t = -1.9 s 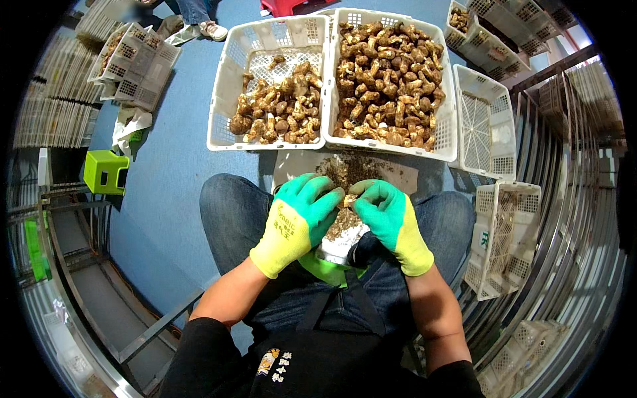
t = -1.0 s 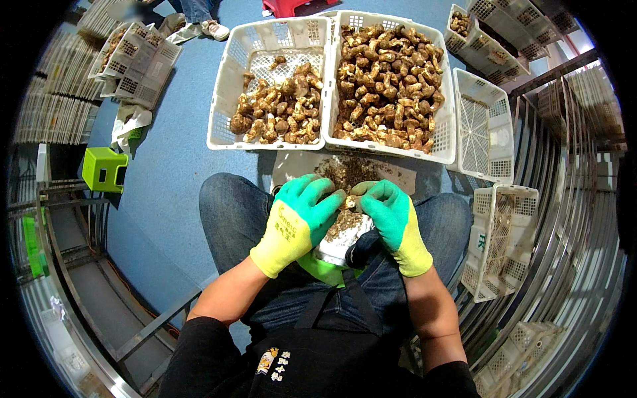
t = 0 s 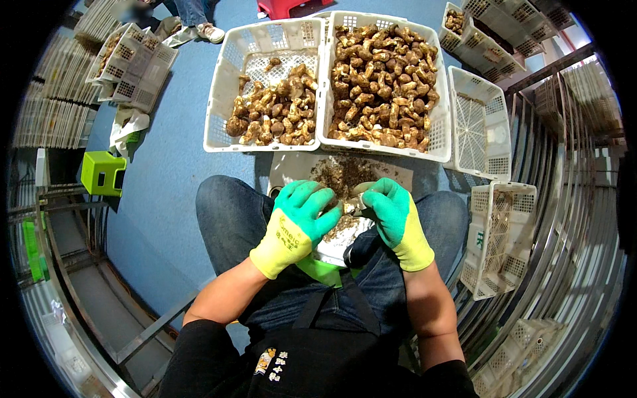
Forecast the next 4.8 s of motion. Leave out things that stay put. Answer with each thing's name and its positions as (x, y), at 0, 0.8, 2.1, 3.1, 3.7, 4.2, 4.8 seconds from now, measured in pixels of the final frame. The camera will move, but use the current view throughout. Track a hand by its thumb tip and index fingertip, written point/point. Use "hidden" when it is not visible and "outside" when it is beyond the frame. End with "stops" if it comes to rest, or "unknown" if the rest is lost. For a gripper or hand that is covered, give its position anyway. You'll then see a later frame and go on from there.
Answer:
brown mushroom: (345, 207) (341, 205) (340, 205) (336, 205) (333, 215) (333, 214) (327, 212)
left hand: (327, 219)/(340, 205) (328, 218)/(336, 198) (329, 219)/(336, 196) (335, 210)/(339, 205) (330, 207)/(336, 209) (330, 206)/(337, 206) (321, 195)/(341, 195)
right hand: (365, 196)/(359, 195) (356, 208)/(361, 210) (358, 206)/(359, 208) (360, 199)/(359, 201) stops

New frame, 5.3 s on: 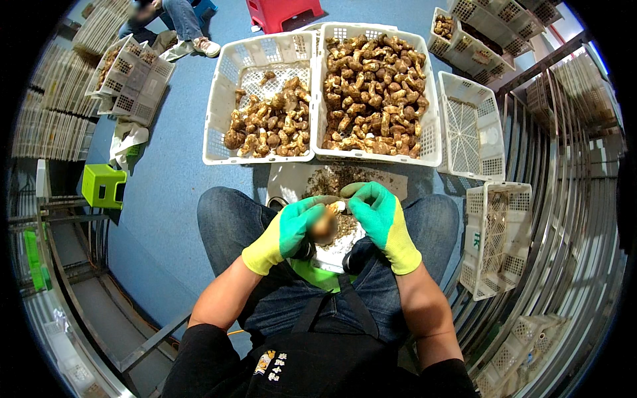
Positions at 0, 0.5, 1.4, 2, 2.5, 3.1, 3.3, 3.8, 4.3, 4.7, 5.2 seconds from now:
brown mushroom: (325, 220) (327, 220) (319, 220) (320, 222) (322, 218) (317, 214) (316, 212) (326, 208) (328, 208) stops
left hand: (321, 208)/(334, 202) (323, 209)/(335, 199) (315, 203)/(340, 202) (319, 200)/(342, 201) (316, 199)/(337, 196) (309, 194)/(331, 193) (311, 198)/(329, 191) (328, 221)/(324, 197) stops

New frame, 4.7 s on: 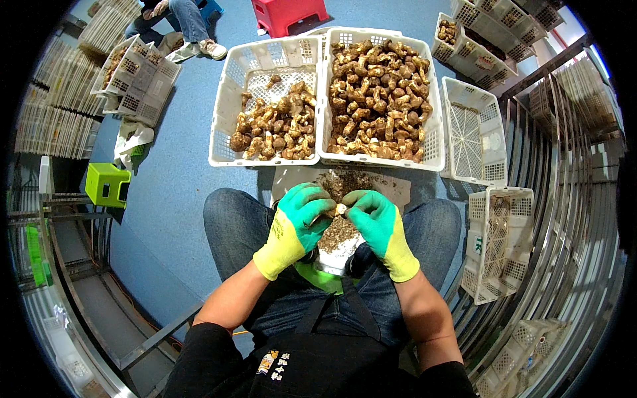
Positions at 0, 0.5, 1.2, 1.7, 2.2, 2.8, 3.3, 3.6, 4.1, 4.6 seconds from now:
brown mushroom: (335, 210) (337, 210) (338, 210) (291, 155) hidden hidden hidden hidden hidden hidden
brown mushroom: hidden hidden hidden hidden hidden hidden (316, 188) (301, 208) (311, 209) (312, 210)
small metal scraper blade: hidden hidden hidden hidden hidden hidden (343, 201) (334, 216) (343, 212) (347, 207)
left hand: (328, 222)/(333, 204) (329, 223)/(334, 205) (329, 222)/(334, 206) (301, 162)/(296, 147) (337, 101)/(337, 91) (386, 104)/(387, 90) (297, 175)/(309, 159) (309, 211)/(303, 178) (322, 216)/(315, 185) (322, 217)/(312, 183)
right hand: (351, 214)/(349, 212) (353, 214)/(352, 214) (354, 211)/(353, 212) (358, 202)/(359, 197) (347, 218)/(350, 214) (344, 221)/(347, 216) (353, 200)/(348, 195) (343, 214)/(338, 209) (348, 208)/(345, 202) (352, 203)/(349, 202)

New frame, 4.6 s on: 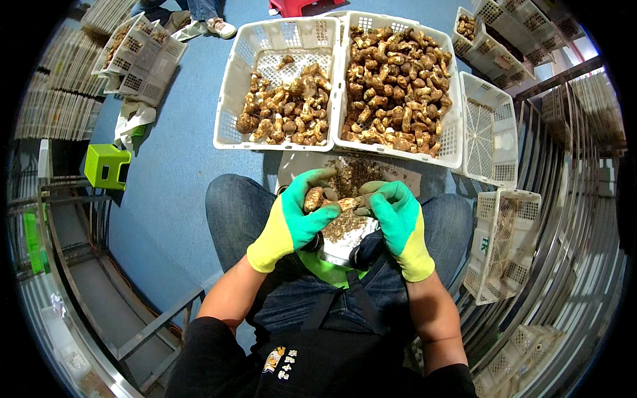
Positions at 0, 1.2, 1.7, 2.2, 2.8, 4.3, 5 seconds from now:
brown mushroom: (327, 203) (339, 205) (350, 205) (347, 201) (354, 208) (338, 208) (337, 213)
left hand: (338, 211)/(328, 173) (340, 216)/(345, 185) (339, 214)/(348, 191) (339, 212)/(345, 185) (337, 217)/(351, 199) (337, 213)/(340, 200) (337, 218)/(341, 201)
right hand: (371, 198)/(368, 196) (370, 199)/(368, 195) (376, 197)/(372, 198) (371, 199)/(367, 196) (371, 211)/(368, 205) (366, 204)/(363, 203) (369, 203)/(365, 201)

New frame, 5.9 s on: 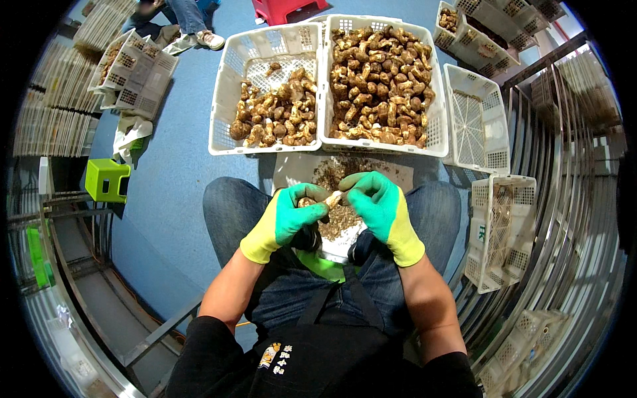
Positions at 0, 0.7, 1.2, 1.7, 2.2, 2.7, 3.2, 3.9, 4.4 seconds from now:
left hand: (325, 208)/(328, 202) (326, 203)/(327, 200) (327, 205)/(328, 201) (327, 205)/(328, 201) (325, 201)/(328, 201) (320, 196)/(331, 197) (328, 205)/(329, 194) (266, 106)/(257, 108) (372, 80)/(356, 71)
right hand: (351, 197)/(349, 194) (350, 193)/(349, 191) (350, 192)/(346, 185) (353, 192)/(347, 184) (355, 190)/(351, 188) (352, 190)/(349, 188) (356, 186)/(353, 180) (330, 201)/(336, 196) (332, 213)/(335, 209)

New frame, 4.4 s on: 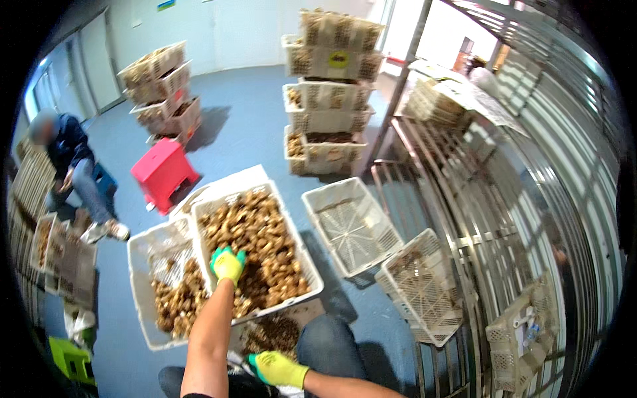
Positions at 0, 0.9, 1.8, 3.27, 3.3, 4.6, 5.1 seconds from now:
left hand: (239, 254)/(225, 250) (241, 375)/(233, 361) (241, 375)/(236, 361) (243, 373)/(234, 361) (243, 373)/(234, 361) (239, 368)/(230, 361) (238, 367)/(231, 360)
right hand: (256, 372)/(256, 368) (250, 362)/(247, 359) (252, 355)/(252, 354) stops

